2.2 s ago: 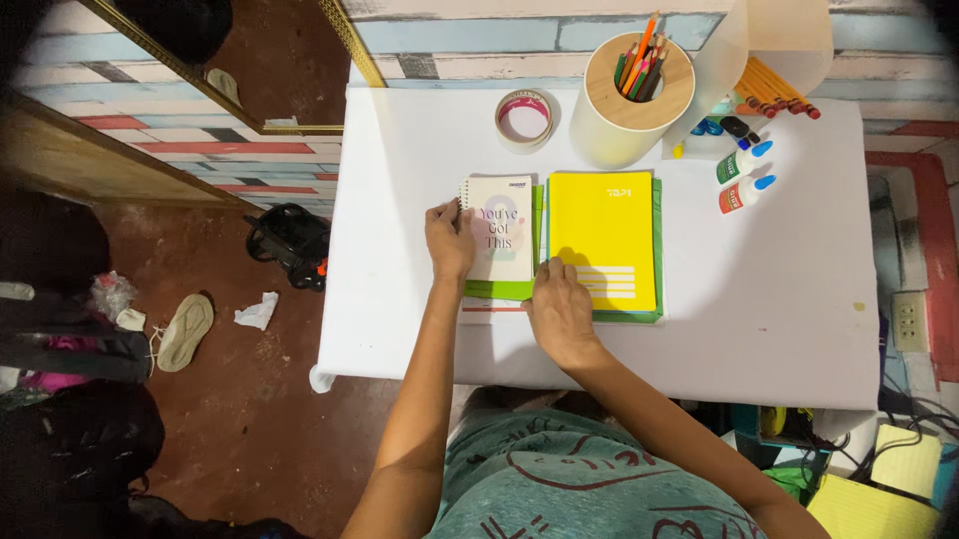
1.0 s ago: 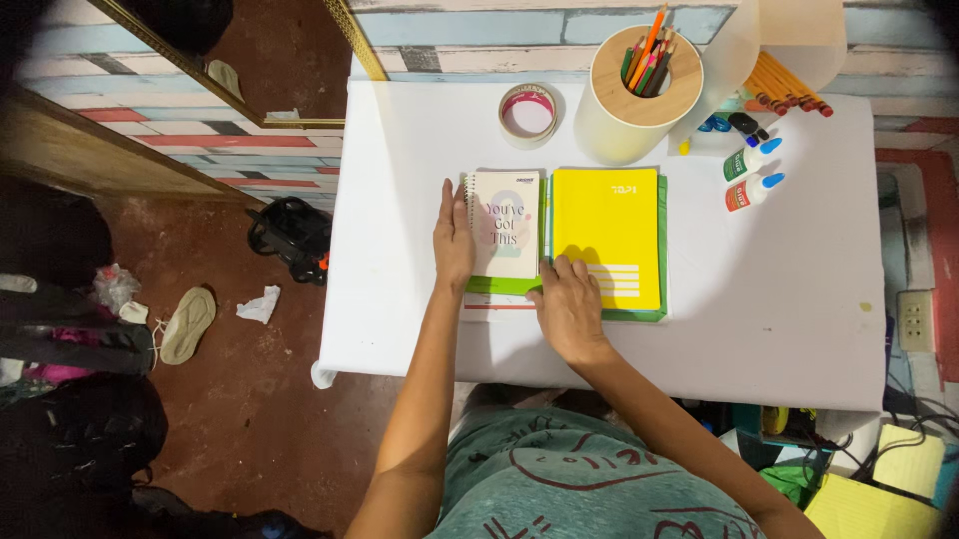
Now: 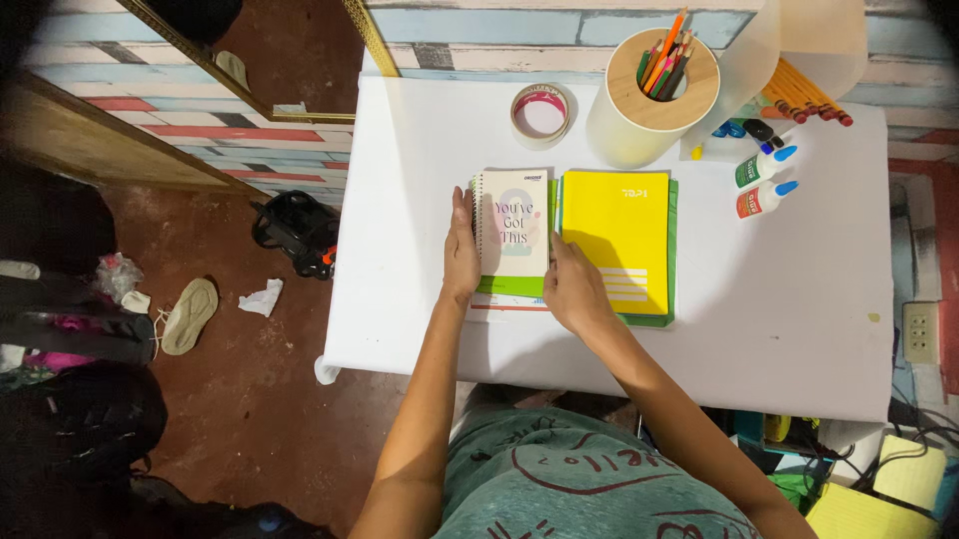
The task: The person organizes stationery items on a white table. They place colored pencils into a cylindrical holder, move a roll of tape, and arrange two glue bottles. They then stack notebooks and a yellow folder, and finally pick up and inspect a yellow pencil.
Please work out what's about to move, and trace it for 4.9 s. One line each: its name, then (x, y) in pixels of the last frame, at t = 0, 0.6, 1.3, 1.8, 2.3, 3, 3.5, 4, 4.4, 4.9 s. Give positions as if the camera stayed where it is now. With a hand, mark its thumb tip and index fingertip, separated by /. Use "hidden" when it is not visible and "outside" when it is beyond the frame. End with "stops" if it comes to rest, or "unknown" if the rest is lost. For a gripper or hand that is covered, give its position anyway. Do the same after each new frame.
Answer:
left hand: (457, 208)/(456, 189) (439, 207)/(449, 187) (439, 206)/(451, 186) (429, 224)/(445, 202) (435, 229)/(448, 205) (438, 227)/(448, 206) (443, 226)/(438, 198) (556, 236)/(544, 222) (561, 244)/(546, 230) (568, 248)/(551, 232)
right hand: (554, 271)/(555, 234) (541, 265)/(547, 233) (543, 254)/(542, 235) (542, 250)/(541, 250) (540, 254)/(542, 247) (540, 261)/(542, 252) (565, 257)/(564, 229) (641, 246)/(656, 238) (651, 238)/(660, 234) (647, 237)/(661, 237)

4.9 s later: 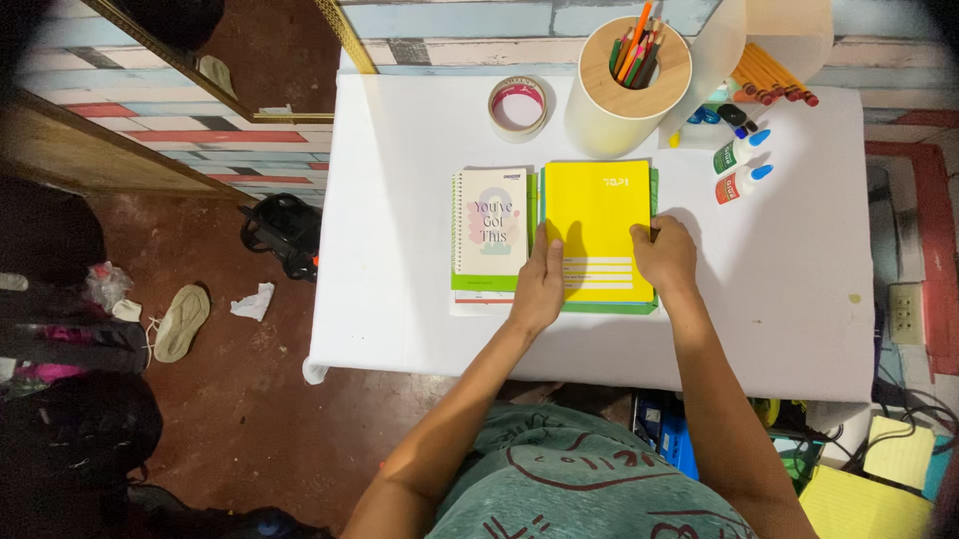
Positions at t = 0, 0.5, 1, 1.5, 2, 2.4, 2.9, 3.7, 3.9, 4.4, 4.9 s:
lime green notebook: (484, 283) (484, 283) (484, 283) (493, 283) (513, 283) (514, 276) (514, 276) (502, 274) stops
left hand: (556, 241)/(540, 226) (529, 241)/(525, 213) (457, 208)/(454, 199) (450, 219)/(444, 207) (512, 283)/(499, 210) (510, 282)/(496, 200) (512, 273)/(507, 212) (436, 172)/(447, 160) (444, 175)/(449, 157) (414, 185)/(438, 158) (403, 178)/(435, 155)
right hand: (636, 228)/(650, 227) (628, 226)/(650, 201) (571, 236)/(567, 224) (542, 248)/(540, 245) (542, 271)/(538, 259) (537, 201)/(518, 167) (502, 175)/(475, 159) (538, 200)/(537, 197) (536, 201)/(537, 193) (538, 216)/(541, 222) (544, 214)/(546, 199)

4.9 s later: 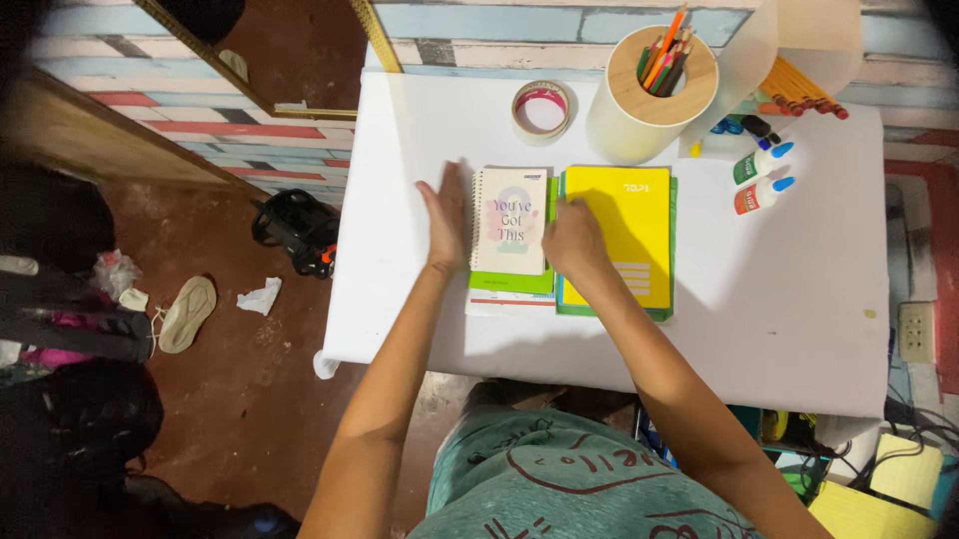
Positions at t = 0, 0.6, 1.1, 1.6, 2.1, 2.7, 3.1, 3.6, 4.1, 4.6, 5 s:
left hand: (418, 181)/(450, 160) (550, 189)/(549, 174) (549, 188)/(552, 181) (555, 191)/(554, 180) (559, 209)/(555, 190) (439, 201)/(437, 204) (449, 210)/(452, 224) (465, 217)/(460, 221) (447, 210)/(448, 212) (451, 210)/(452, 212) (465, 212)/(465, 215)
right hand: (555, 222)/(557, 208) (667, 226)/(663, 214) (660, 228)/(655, 219) (666, 223)/(659, 218) (681, 235)/(676, 222) (669, 242)/(670, 250) (667, 243)/(669, 246) (672, 246)/(668, 241) (654, 245)/(649, 239) (661, 243)/(655, 240) (673, 243)/(670, 240)

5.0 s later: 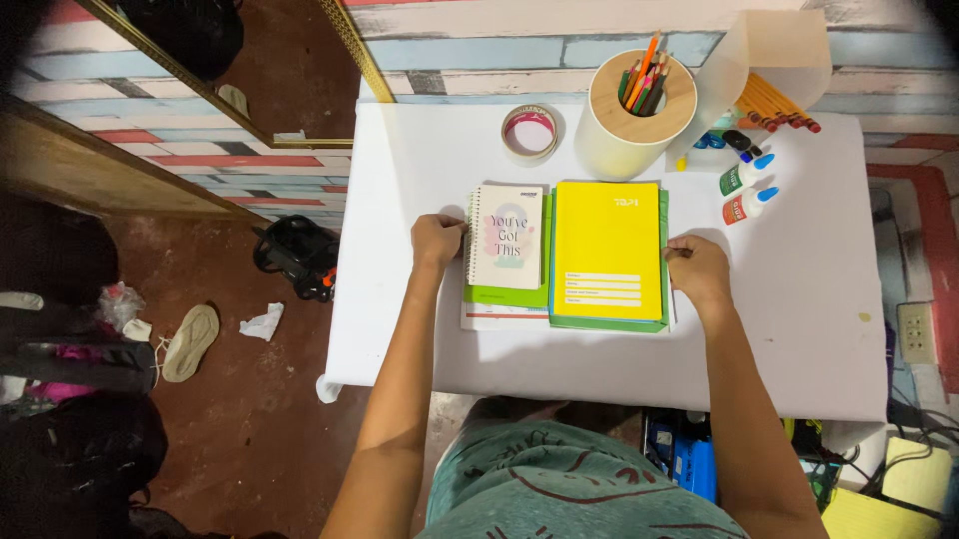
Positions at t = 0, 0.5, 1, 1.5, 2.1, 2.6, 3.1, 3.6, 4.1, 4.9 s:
left hand: (465, 224)/(464, 227) (464, 214)/(460, 217) (477, 222)/(468, 230) (462, 220)/(463, 241) (470, 228)/(471, 236) (471, 230)/(471, 233) (471, 232)/(467, 241) (476, 237)/(470, 239) (466, 221)/(461, 213) (590, 273)/(566, 255)
right hand: (670, 251)/(667, 248) (598, 227)/(592, 223) (548, 253)/(548, 259) (545, 247)/(551, 248) (547, 252)/(549, 230) (545, 255)/(550, 229) (543, 254)/(547, 263) (537, 256)/(543, 254) (564, 239)/(567, 231) (658, 238)/(663, 251)

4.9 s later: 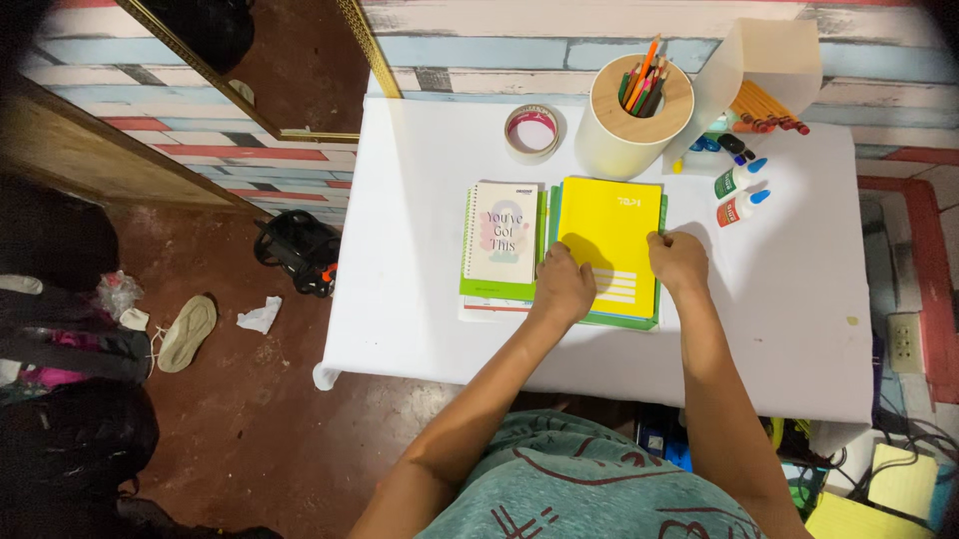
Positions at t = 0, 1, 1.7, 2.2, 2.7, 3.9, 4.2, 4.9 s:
left hand: (587, 265)/(564, 249) (576, 263)/(551, 249) (579, 272)/(557, 252) (601, 315)/(628, 280) (600, 309)/(621, 275) (621, 297)/(623, 256) stops
right hand: (652, 234)/(657, 248) (646, 239)/(650, 243) (645, 242)/(649, 246) (581, 194)/(571, 180) (568, 189)/(564, 187) (634, 231)/(630, 217) (628, 230)/(625, 214) (627, 234)/(622, 220)

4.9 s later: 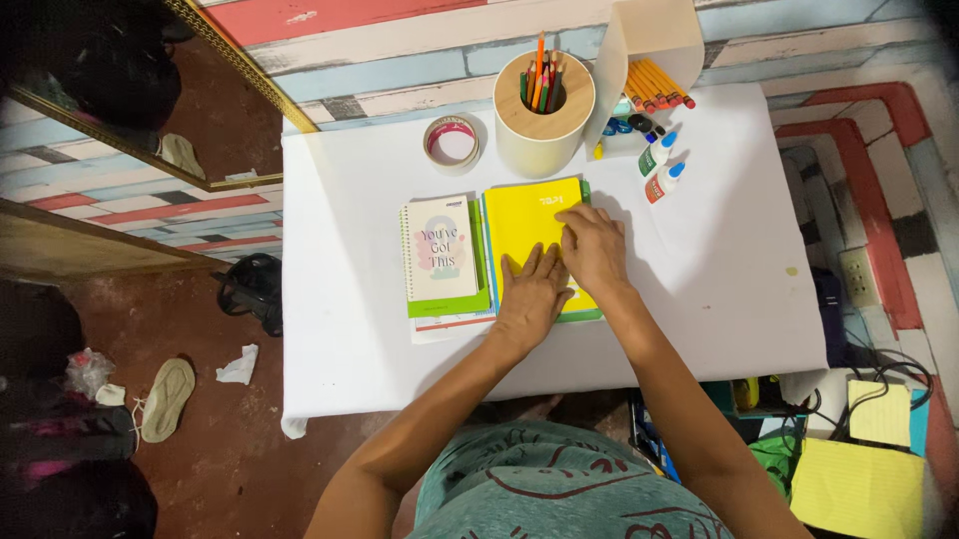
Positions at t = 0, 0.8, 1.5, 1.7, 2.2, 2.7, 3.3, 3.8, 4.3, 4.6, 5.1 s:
left hand: (569, 296)/(563, 258) (536, 132)/(491, 89) (450, 136)/(445, 129) (473, 178)/(461, 155) (449, 170)/(452, 176) (446, 171)/(449, 177) (522, 177)/(487, 102) (517, 178)/(479, 106) (515, 175)/(476, 104) (508, 178)/(470, 114) (573, 170)/(573, 155)
right hand: (566, 233)/(559, 220) (614, 152)/(619, 142) (553, 169)/(583, 127) (552, 175)/(583, 128) (553, 174)/(587, 130) (560, 173)/(582, 130) (560, 175)/(582, 132) (554, 173)/(573, 131) (550, 171)/(568, 129) (573, 180)/(595, 135) (733, 134)/(730, 123)

